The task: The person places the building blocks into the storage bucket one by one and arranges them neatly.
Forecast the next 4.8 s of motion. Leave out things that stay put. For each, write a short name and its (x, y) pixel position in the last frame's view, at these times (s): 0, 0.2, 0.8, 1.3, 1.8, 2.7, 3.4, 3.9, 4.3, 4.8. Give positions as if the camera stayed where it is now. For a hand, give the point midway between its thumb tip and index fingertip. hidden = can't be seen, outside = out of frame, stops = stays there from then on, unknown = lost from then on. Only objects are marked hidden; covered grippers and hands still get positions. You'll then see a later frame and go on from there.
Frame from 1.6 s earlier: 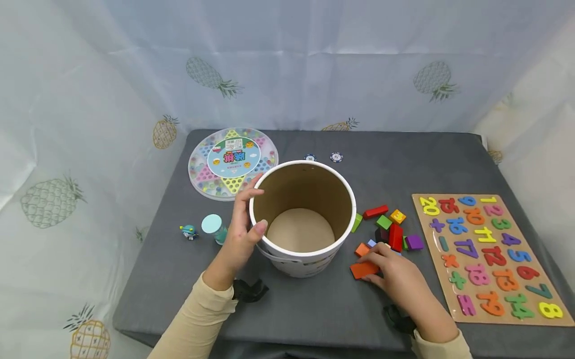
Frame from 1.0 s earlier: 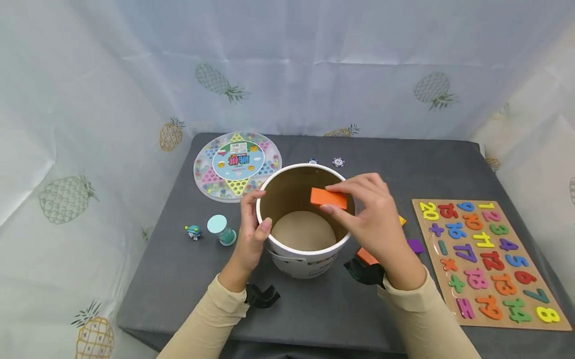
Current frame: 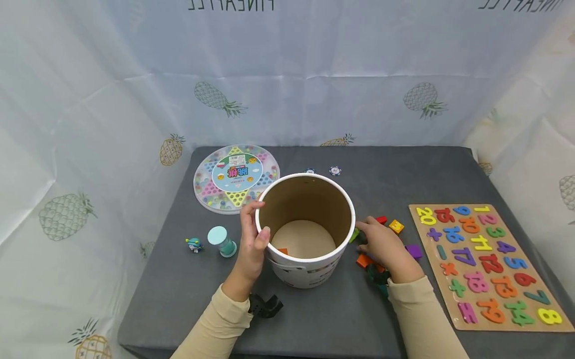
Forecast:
lime green wedge block: (355, 235) (355, 238) (336, 192) (303, 231) stops
red rectangular block: (381, 219) (381, 219) (381, 219) (381, 219) (373, 225) (314, 220) (316, 250) stops
light blue square block: (393, 265) (393, 265) (393, 265) (393, 265) (393, 265) (393, 265) (393, 265) (398, 273) (404, 251) (331, 213)
right hand: (355, 241) (355, 241) (342, 194) (363, 199) (374, 229) (312, 212) (395, 270) (390, 277) (400, 254) (329, 217)

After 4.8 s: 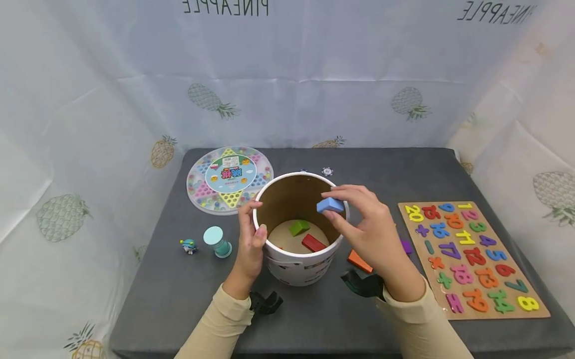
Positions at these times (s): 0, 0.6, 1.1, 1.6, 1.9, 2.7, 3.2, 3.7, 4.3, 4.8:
light blue square block: (330, 205) (315, 231) stops
purple block: hidden hidden (395, 246) (399, 233) (353, 212) hidden hidden hidden hidden hidden
small green cube: (395, 246) (395, 246) (395, 246) (395, 246) hidden hidden (396, 249) (400, 254) (341, 217) (282, 239)
right hand: (327, 210) (398, 228) (399, 255) (397, 237) (356, 215) (366, 214) (395, 253) (396, 254) (344, 218) (353, 198)

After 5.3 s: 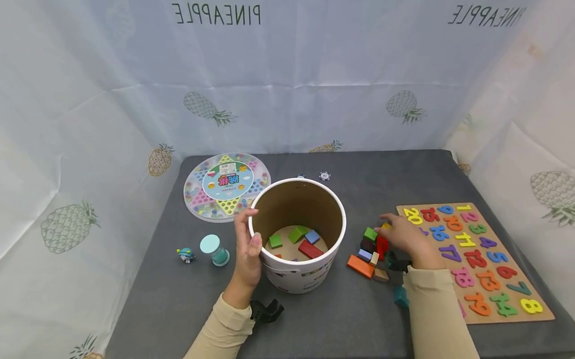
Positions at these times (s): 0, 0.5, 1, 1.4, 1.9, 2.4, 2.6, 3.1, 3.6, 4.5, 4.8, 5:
yellow cube: (385, 226) (375, 223) (329, 214) hidden hidden hidden hidden hidden hidden hidden hidden hidden
teal rectangular block: (401, 297) hidden hidden hidden hidden hidden (404, 292) (392, 239) (286, 256) stops
orange rectangular block: (360, 266) (360, 266) (360, 266) (360, 266) (360, 266) (360, 266) (360, 266) (360, 266) (360, 266) (357, 265) (357, 247) (368, 207)
right hand: (379, 227) (371, 224) (333, 214) (358, 207) (375, 280) (381, 278) (392, 292) (386, 244) (326, 219) (354, 270) (353, 246) (368, 207)

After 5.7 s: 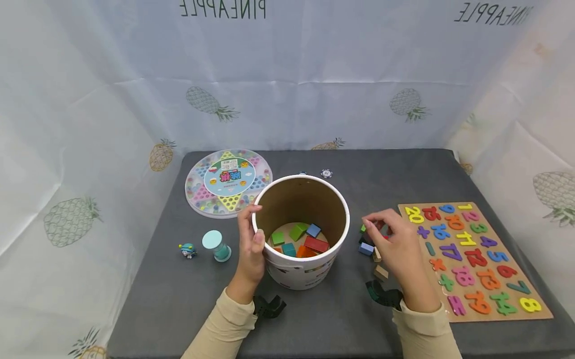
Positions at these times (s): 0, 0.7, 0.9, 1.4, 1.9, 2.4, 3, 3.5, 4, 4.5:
natural wood wedge block: (381, 272) (380, 266) (378, 237) (325, 209) (310, 253) stops
natural wood square block: (377, 255) (377, 255) (377, 255) (377, 255) (377, 255) (378, 255) (336, 210) (275, 244) stops
light blue square block: (367, 248) (367, 248) (367, 248) (367, 248) (367, 248) (367, 248) (367, 248) (367, 248) (362, 255) (358, 207)
right hand: (366, 225) (377, 265) (375, 239) (325, 211) (373, 220) (374, 258) (336, 216) (357, 214) (356, 259) (354, 208)

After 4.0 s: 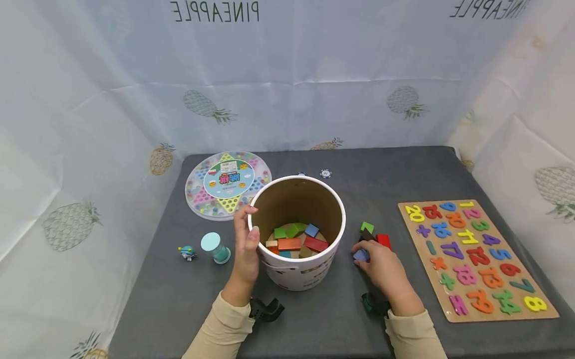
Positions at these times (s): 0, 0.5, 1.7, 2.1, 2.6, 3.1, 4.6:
light blue square block: (361, 255) (353, 206) (310, 253) (310, 253) hidden hidden hidden
dark brown block: (367, 236) hidden (366, 237) (355, 193) (300, 209) (314, 242) (314, 242)
right hand: (355, 259) (349, 208) (366, 240) (358, 199) (306, 216) (354, 204) (326, 204)

